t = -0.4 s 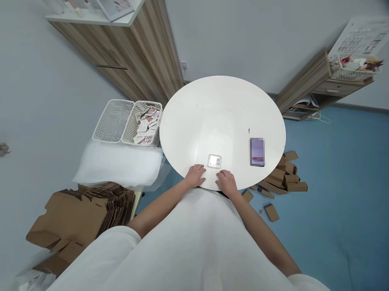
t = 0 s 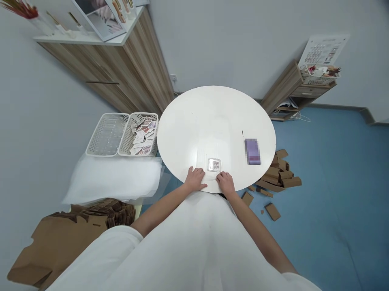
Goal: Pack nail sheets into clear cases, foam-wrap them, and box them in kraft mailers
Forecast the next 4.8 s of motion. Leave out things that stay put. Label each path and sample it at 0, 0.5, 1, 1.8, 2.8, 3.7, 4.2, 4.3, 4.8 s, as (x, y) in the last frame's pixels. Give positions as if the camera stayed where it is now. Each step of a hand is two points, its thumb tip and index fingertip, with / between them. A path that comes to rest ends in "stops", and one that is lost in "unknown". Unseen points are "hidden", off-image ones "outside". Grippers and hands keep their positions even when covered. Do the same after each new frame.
clear plastic case with nail sheet: (214, 165) (214, 165) (214, 165) (211, 167) (207, 176) (206, 167) (208, 166) (208, 166) (206, 172)
left hand: (207, 185)/(205, 177) (196, 179)/(198, 180) (196, 171)/(197, 171) (200, 173)/(208, 174) (204, 181)/(204, 177) (199, 165)/(199, 163) (196, 165)/(202, 158) (199, 168)/(206, 162) (201, 179)/(205, 169)
right hand: (218, 178)/(217, 180) (213, 187)/(215, 181) (223, 174)/(223, 178) (221, 178)/(214, 176) (213, 183)/(213, 179) (214, 164)/(213, 163) (221, 163)/(218, 160) (215, 168)/(214, 166) (210, 181)/(209, 173)

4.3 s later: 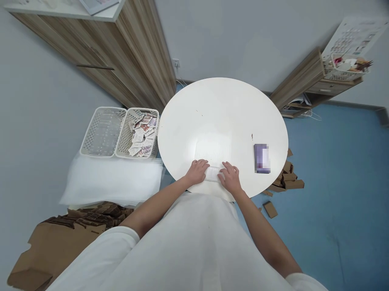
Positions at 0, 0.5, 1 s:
clear plastic case with nail sheet: (213, 173) (211, 178) (209, 183)
white foam wrap sheet: (213, 158) (212, 164) (210, 171)
left hand: (203, 174)/(211, 168) (205, 186)/(209, 176) (204, 190)/(206, 185)
right hand: (220, 175)/(219, 173) (214, 188)/(214, 180) (212, 192)/(213, 187)

